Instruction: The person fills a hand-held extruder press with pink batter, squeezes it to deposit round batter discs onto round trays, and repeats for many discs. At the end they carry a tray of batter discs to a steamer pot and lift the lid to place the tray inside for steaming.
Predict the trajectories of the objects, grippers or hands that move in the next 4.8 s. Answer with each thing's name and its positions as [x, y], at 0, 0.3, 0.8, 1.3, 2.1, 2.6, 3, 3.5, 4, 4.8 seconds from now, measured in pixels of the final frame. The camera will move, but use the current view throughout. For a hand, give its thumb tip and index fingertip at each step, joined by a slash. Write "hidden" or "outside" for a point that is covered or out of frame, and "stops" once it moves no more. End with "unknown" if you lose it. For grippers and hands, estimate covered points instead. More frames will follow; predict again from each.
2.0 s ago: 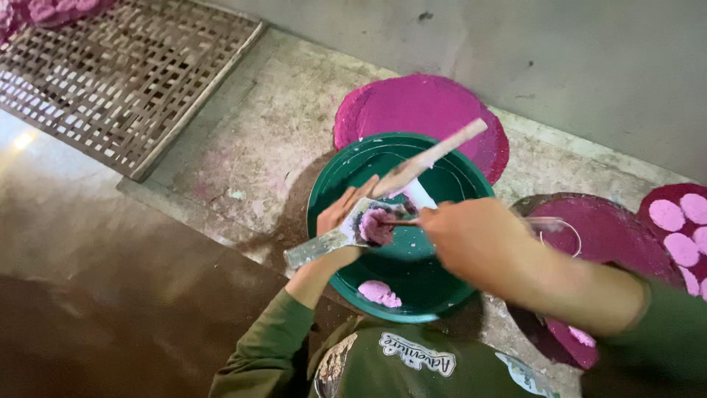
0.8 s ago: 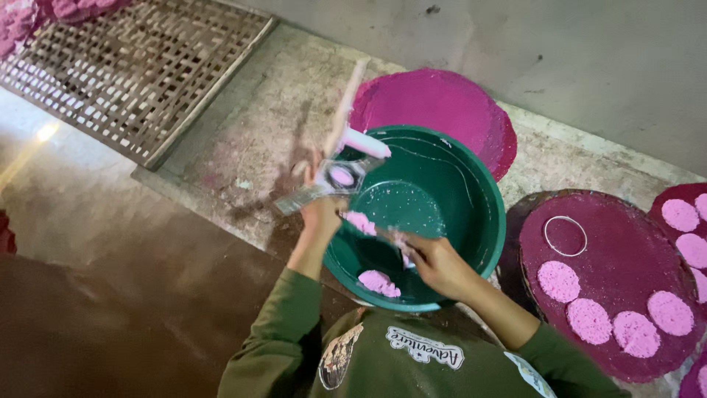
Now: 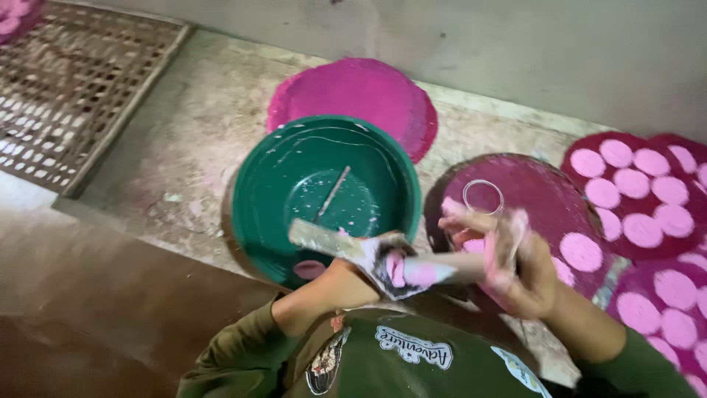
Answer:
hand-held extruder press: [403, 265] [461, 319] [553, 283] [618, 297] [554, 278] [516, 247] [491, 241] [494, 229] [502, 229] [560, 240]
white ring mold: [483, 197] [483, 197] [483, 197] [483, 197] [477, 248] stops
round woven tray with magenta mesh liner: [525, 227] [525, 227] [525, 227] [510, 244] [530, 239] stops
left hand: [408, 296]/[410, 261] [456, 337]/[475, 293] [487, 255]/[504, 219] [444, 215]/[439, 191] [483, 253]/[479, 214] [452, 188]/[461, 187] [422, 185]/[431, 191] [435, 169]/[442, 177] [436, 172]/[449, 179] [461, 270]/[470, 219]
right hand: [482, 287]/[468, 225] [510, 350]/[513, 317] [556, 369]/[545, 334] [572, 360]/[595, 325] [573, 342]/[533, 322] [558, 266]/[537, 302] [531, 253]/[544, 297] [523, 251]/[520, 270] [527, 250]/[533, 283] [600, 278]/[554, 278]

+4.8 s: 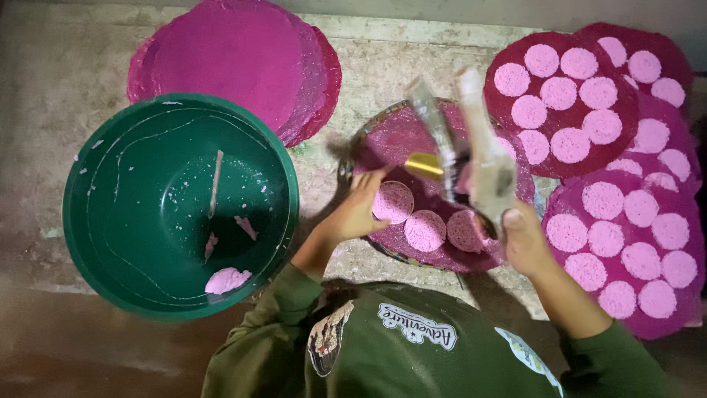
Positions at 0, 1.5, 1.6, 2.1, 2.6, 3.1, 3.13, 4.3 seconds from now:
hand-held extruder press: [475, 177] [449, 183] [453, 187] [455, 171] [488, 157] [383, 339] [382, 342] [103, 243]
white ring mold: [392, 202] [440, 188] stops
left hand: [389, 223]/[388, 167] [372, 117]/[390, 137] [378, 122]/[395, 143] [383, 99]/[397, 122] [400, 96]/[436, 106] [380, 347]/[393, 329] [373, 347]/[384, 329] [132, 252]/[95, 233]
right hand: [513, 213]/[476, 216] [493, 195]/[504, 229] [490, 196]/[505, 232] [490, 190]/[492, 203] [519, 179]/[522, 187] [456, 349]/[451, 281] [449, 355]/[444, 289] [223, 216]/[226, 209]

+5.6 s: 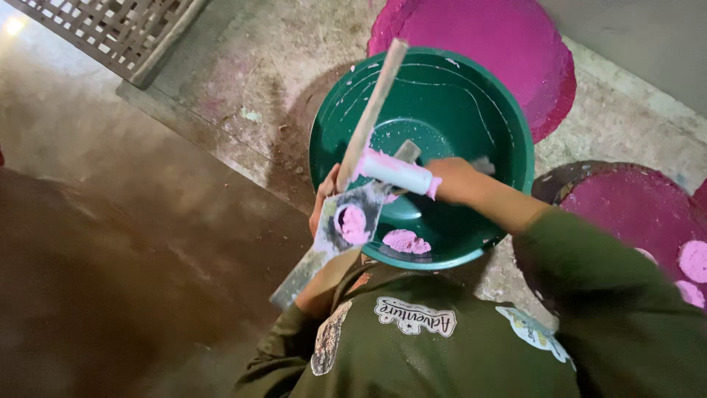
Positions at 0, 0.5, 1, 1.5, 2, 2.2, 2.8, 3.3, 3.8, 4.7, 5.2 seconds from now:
hand-held extruder press: [353, 205] [397, 224] [389, 197] [428, 204] [420, 180] [394, 153] [421, 166] [392, 108] [400, 123] [426, 159] [412, 153]
thin spatula knife: [477, 167] [432, 249] [483, 265] [458, 182] [526, 196] [494, 167] [565, 201] [432, 182] [474, 172] [532, 185] [536, 193]
left hand: [365, 200]/[338, 168] [389, 213]/[375, 185] [395, 200]/[383, 175] [432, 205]/[433, 169] [440, 204]/[440, 166] [414, 164]/[406, 148] [430, 169]/[433, 139] [402, 124]/[381, 70] [410, 129]/[398, 83] [432, 190]/[443, 141] [420, 180]/[433, 138]
right hand: [435, 195]/[439, 190] [444, 250]/[449, 257] [495, 272]/[473, 263] [492, 193]/[490, 183] [462, 205]/[460, 194] [515, 192]/[495, 175] [478, 202]/[472, 187] [451, 192]/[443, 161] [472, 187]/[459, 175] [469, 194]/[465, 172] [474, 194]/[472, 179]

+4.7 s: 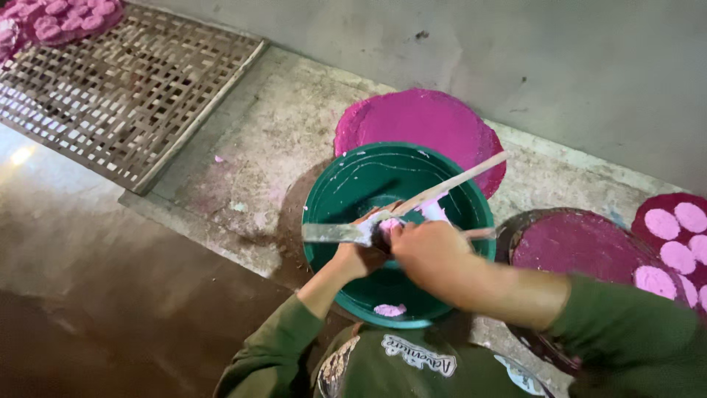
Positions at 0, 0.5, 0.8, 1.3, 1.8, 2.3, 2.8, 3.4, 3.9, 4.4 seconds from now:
hand-held extruder press: [384, 224] [374, 222] [355, 210] [355, 198] [313, 180] [477, 293] outside [704, 383] [650, 314] [658, 313]
thin spatula knife: [464, 233] [467, 238] [420, 227] [411, 220] [389, 264] [402, 248] stops
left hand: [394, 250]/[395, 209] [384, 244]/[387, 208] [371, 223]/[365, 192] [366, 211]/[356, 190] [331, 202]/[326, 185] [470, 322]/[474, 289] outside/[558, 382] [641, 266]/outside [593, 226]/[606, 229] [611, 219]/[628, 223]
right hand: [419, 247]/[413, 230] [421, 246]/[418, 234] [432, 241]/[432, 233] [407, 239]/[399, 228] [407, 279]/[399, 247] [583, 272]/[583, 200] outside outside [694, 349]/[674, 390] [685, 350]/[658, 378]

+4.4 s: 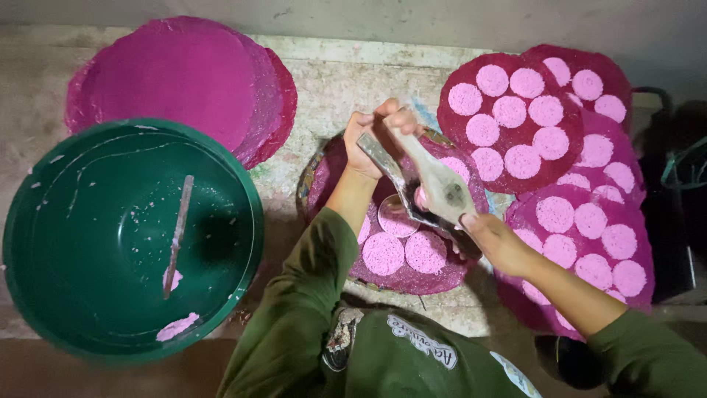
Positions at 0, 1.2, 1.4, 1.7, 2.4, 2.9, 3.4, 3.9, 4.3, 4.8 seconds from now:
hand-held extruder press: [436, 197] [541, 242] [538, 239] [540, 236] [523, 233] [532, 260] [530, 248] [525, 245] [517, 245] [418, 216]
white ring mold: [399, 216] [405, 221] [405, 219] [379, 184] [416, 255] [416, 255] [416, 255] [392, 257] [362, 220] [363, 215]
round woven tray with magenta mesh liner: [392, 210] [392, 210] [392, 210] [392, 210] [405, 212] [422, 213] [404, 210] [399, 223] stops
left hand: [368, 117]/[384, 116] [397, 236]/[388, 184] [401, 235]/[390, 177] [377, 191]/[355, 142] [318, 225]/[312, 211] [369, 222]/[348, 201] [345, 246]/[329, 223] [402, 273]/[382, 211] [373, 235]/[348, 183] [304, 164]/[371, 144]
right hand: [467, 219]/[460, 247] [540, 276]/[506, 249] [547, 282]/[523, 247] [546, 283]/[517, 248] [525, 290]/[485, 252] [525, 316]/[488, 275] [529, 297]/[499, 263] [528, 303]/[488, 263] [509, 286]/[481, 266] [460, 239]/[442, 260]

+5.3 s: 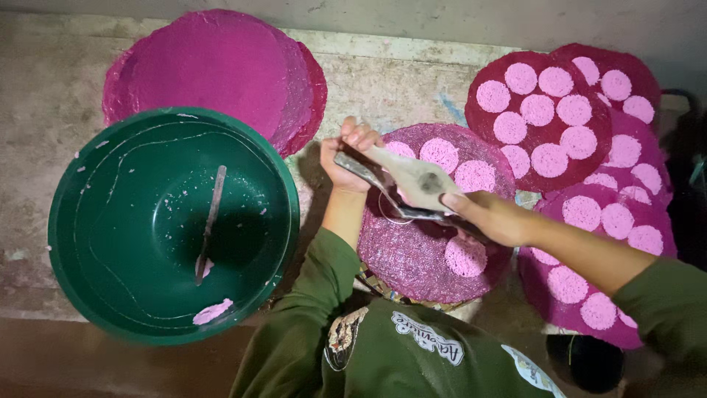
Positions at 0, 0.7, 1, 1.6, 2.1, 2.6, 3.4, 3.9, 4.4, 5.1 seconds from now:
hand-held extruder press: [418, 188] [417, 177] [406, 184] [413, 169] [511, 214] [565, 267] [421, 226] [429, 215] [442, 209] [279, 393]
white ring mold: [398, 206] [398, 206] [398, 206] [398, 206] [400, 200] [416, 244] [420, 244] [420, 244] [420, 244] hidden
left hand: [337, 140]/[345, 135] [341, 117]/[350, 121] [337, 132]/[345, 133] [339, 110]/[352, 113] [409, 223]/[385, 174] [420, 266]/[404, 213] [336, 166]/[356, 186] [354, 160]/[366, 175] [362, 158]/[380, 173] [273, 391]/[295, 354]
right hand: [454, 199]/[463, 232] [439, 194]/[445, 197] [435, 192]/[452, 228] [439, 190]/[443, 189] [540, 265]/[493, 250] [580, 316]/[536, 289] [466, 235]/[465, 245] [457, 231]/[470, 237] [469, 223]/[483, 229] outside/[321, 339]

